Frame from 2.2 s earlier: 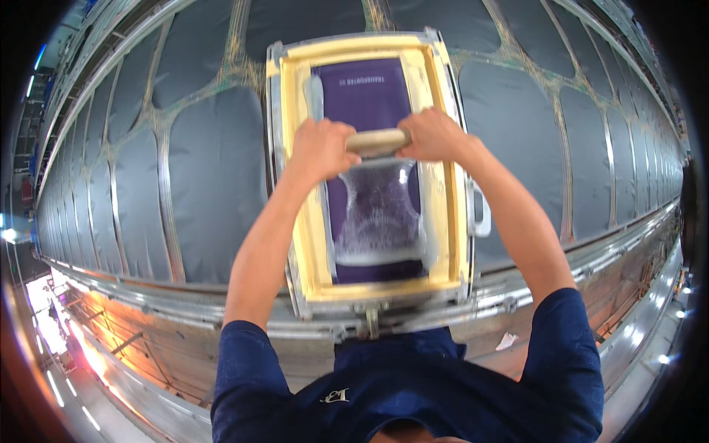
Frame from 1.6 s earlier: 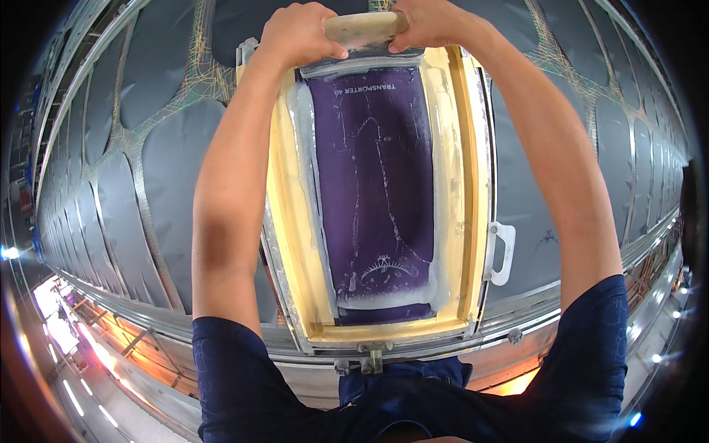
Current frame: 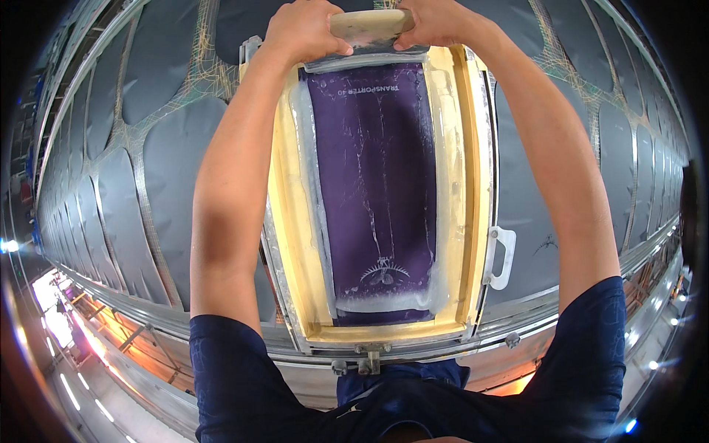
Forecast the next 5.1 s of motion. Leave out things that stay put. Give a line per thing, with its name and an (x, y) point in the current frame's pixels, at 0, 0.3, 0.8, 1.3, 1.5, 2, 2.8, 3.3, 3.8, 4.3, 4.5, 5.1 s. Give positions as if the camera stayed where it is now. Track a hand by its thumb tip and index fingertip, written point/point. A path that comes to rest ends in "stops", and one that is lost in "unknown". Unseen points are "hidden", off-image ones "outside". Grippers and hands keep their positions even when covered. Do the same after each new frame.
wooden-handled squeegee: (371, 27) (384, 103) (397, 298) (371, 314) (277, 303) (243, 326) (185, 84) (199, 198) (205, 236) (184, 80) (183, 92) (229, 305)
yellow-edged printing screen with purple mesh: (374, 183) (374, 183) (374, 183) (370, 168) (276, 162) (234, 189) (225, 206) stops
left hand: (346, 51)/(337, 21) (356, 128)/(349, 98) (368, 301)/(373, 286) (335, 316)/(342, 307) (252, 305)/(255, 298) (224, 324)/(224, 318) (174, 107)/(173, 86) (187, 213)/(182, 193) (191, 244)/(187, 237) (173, 105)/(173, 82) (171, 116)/(167, 95) (214, 303)/(211, 301)
right hand: (404, 46)/(406, 27) (409, 126)/(414, 103) (436, 279)/(447, 253) (513, 203)/(511, 205) (389, 194)/(395, 192) (308, 216)/(317, 215) (198, 96)/(207, 70) (214, 209)/(216, 188) (223, 242)/(226, 235) (197, 92)/(206, 70) (199, 103)/(205, 82) (245, 305)/(243, 303)

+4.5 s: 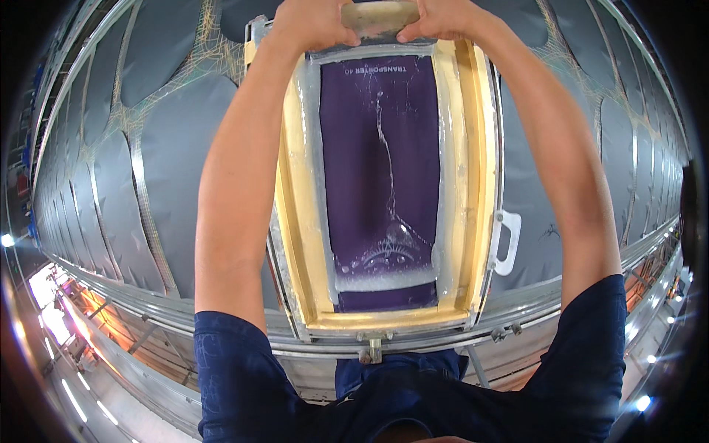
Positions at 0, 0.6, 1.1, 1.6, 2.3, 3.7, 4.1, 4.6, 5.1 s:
wooden-handled squeegee: (379, 20) (401, 290) (385, 59) (378, 14) (401, 289) (233, 307) (185, 118) (188, 68) (227, 273)
yellow-edged printing screen with purple mesh: (380, 169) (380, 169) (380, 169) (380, 169) (380, 169) (237, 177) (225, 189) stops
left hand: (351, 42)/(342, 15) (371, 293)/(374, 290) (353, 84)/(346, 56) (352, 35)/(340, 15) (371, 291)/(371, 291) (215, 304)/(216, 300) (166, 135)/(165, 125) (177, 95)/(176, 72) (211, 274)/(206, 270)
right hand: (407, 41)/(410, 23) (420, 288)/(423, 284) (411, 83)/(417, 59) (405, 35)/(409, 15) (415, 296)/(419, 272) (311, 194)/(321, 194) (183, 137)/(187, 102) (205, 81)/(214, 61) (249, 278)/(247, 270)

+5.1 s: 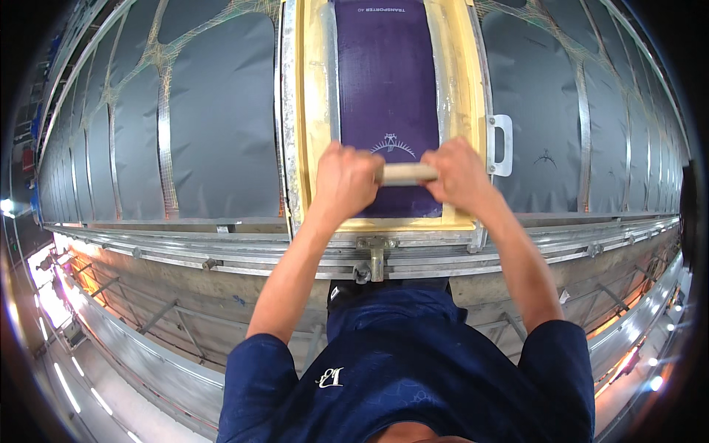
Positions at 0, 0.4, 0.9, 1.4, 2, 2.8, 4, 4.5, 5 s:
wooden-handled squeegee: (403, 174) (393, 52) outside (400, 124) (388, 23) (398, 39) (266, 198) (234, 238) (226, 38)
yellow-edged printing screen with purple mesh: (387, 97) (387, 97) (387, 97) (387, 97) (387, 97) (387, 97) (276, 89) (253, 114) (241, 117)
left hand: (375, 178)/(376, 168) (366, 64)/(360, 53) outside (373, 138)/(369, 123) (359, 34)/(357, 22) (371, 53)/(370, 33) (244, 205)/(244, 195) (217, 239)/(219, 228) (206, 52)/(207, 43)
right hand: (427, 181)/(430, 170) (414, 67)/(418, 54) outside (424, 137)/(426, 124) (410, 35)/(411, 21) (417, 54)/(414, 38) (375, 96)/(383, 100) (330, 106)/(339, 109) (235, 35)/(246, 8)

